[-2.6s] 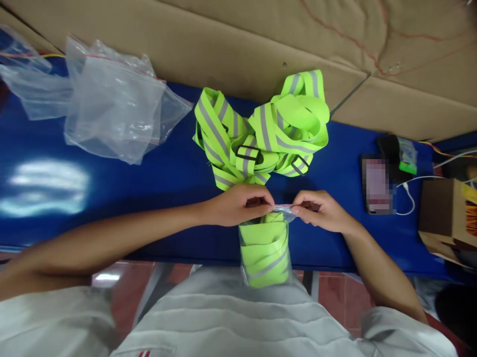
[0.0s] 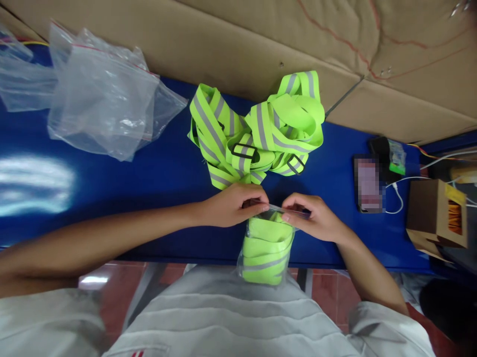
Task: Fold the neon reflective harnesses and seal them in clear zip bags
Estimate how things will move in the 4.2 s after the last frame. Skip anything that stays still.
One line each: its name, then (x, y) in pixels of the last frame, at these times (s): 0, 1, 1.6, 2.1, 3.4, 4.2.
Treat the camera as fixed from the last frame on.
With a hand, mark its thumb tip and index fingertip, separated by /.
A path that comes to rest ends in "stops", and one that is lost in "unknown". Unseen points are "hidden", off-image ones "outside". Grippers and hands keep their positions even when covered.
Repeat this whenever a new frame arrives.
right hand: (282, 217)/(284, 215) (280, 209)/(281, 209) (276, 211)/(276, 210) (277, 207)/(277, 209) (282, 209)/(285, 210) (283, 213)/(284, 214)

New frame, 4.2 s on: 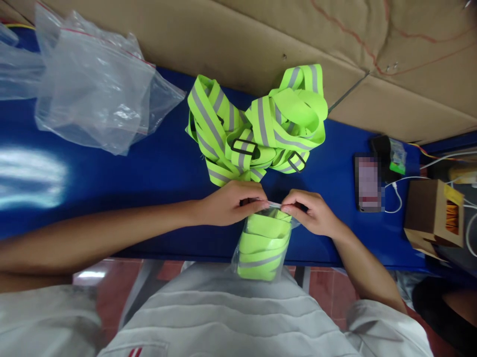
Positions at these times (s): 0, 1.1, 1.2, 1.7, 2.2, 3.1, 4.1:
zip bag with folded neon harness: (263, 243) (259, 238) (259, 238) (265, 234) (272, 222) (375, 147) (36, 196)
left hand: (269, 207)/(266, 211) (270, 202)/(262, 206) (270, 202)/(263, 206) (269, 199)/(269, 199) (265, 193)/(270, 197) (266, 210)/(277, 189) (71, 183)/(55, 162)
right hand: (283, 210)/(283, 212) (286, 213)/(300, 218) (286, 213)/(300, 218) (294, 211)/(314, 217) (298, 246)/(289, 222) (336, 195)/(328, 187) (270, 228)/(264, 224)

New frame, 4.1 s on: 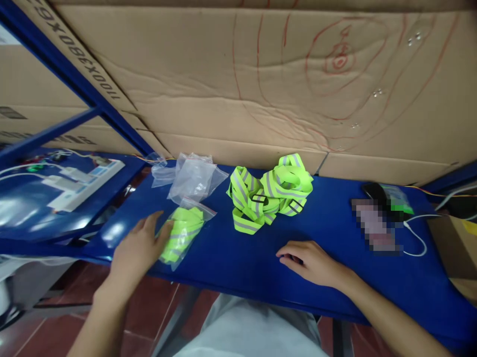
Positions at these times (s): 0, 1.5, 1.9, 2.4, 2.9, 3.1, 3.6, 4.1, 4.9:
empty clear zip bag: (192, 180) (234, 178) (235, 182) (219, 181) (217, 178) stops
neon reflective harness with black buckle: (273, 205) (273, 205) (273, 205) (273, 205) (279, 205) (279, 205) (290, 205) (279, 231) (274, 232)
left hand: (174, 223)/(168, 214) (227, 189)/(237, 178) (229, 198)/(245, 187) (238, 202)/(253, 185) (265, 228)/(276, 215) (264, 226)/(276, 214) (255, 210)/(259, 191) (265, 228)/(266, 220) (262, 237)/(269, 208)
right hand: (282, 260)/(278, 260) (287, 235)/(280, 237) (291, 217)/(288, 212) (291, 215)/(290, 203) (291, 214)/(289, 204) (294, 212)/(291, 203) (330, 195)/(320, 193) (308, 219)/(279, 237) (293, 227)/(287, 214)

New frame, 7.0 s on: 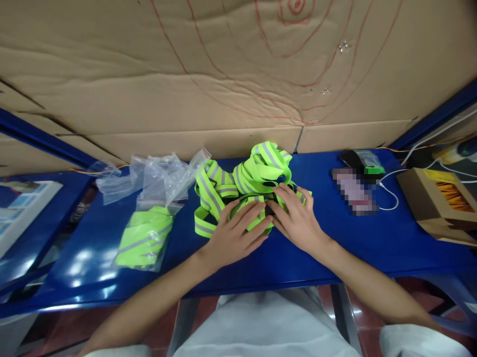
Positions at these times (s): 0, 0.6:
left hand: (261, 228)/(265, 219) (257, 221)/(259, 209)
right hand: (274, 212)/(269, 202) (263, 225)/(265, 201)

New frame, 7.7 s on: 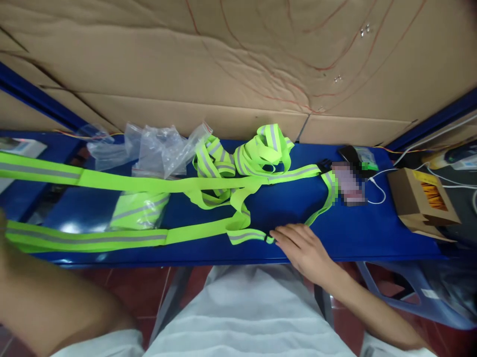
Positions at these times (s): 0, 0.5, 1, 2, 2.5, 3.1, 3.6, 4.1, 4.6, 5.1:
neon reflective harness with black buckle: hidden hidden (235, 203) (239, 200) (243, 196) (264, 211) (262, 206) stops
right hand: (282, 246)/(273, 234) (301, 248)/(295, 237) (313, 175)/(325, 172) (327, 163)/(336, 167) (397, 174)/(414, 180) (302, 178)/(300, 183) (274, 191)/(271, 196) (282, 188)/(276, 192) (282, 191)/(271, 186) (271, 196)/(268, 179)

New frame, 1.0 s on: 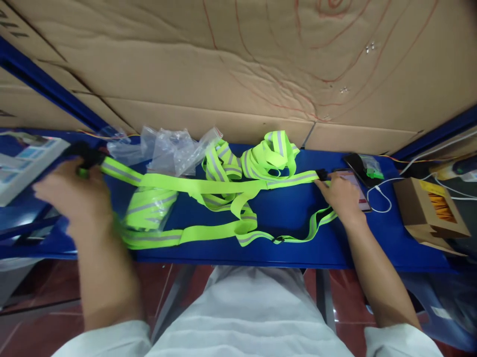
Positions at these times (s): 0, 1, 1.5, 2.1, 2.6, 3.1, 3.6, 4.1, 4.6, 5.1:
neon reflective harness with black buckle: (240, 205) (244, 202) (248, 198) (269, 213) (266, 209) (272, 208) (270, 208) (269, 208) (273, 204) (276, 208)
right hand: (317, 181)/(330, 178) (332, 169)/(340, 174) (402, 182)/(419, 189) (307, 183)/(305, 187) (279, 194)/(276, 199) (287, 191)/(281, 195) (287, 195)/(276, 190) (276, 199)/(273, 182) (280, 195)/(292, 168) (284, 203)/(279, 177)

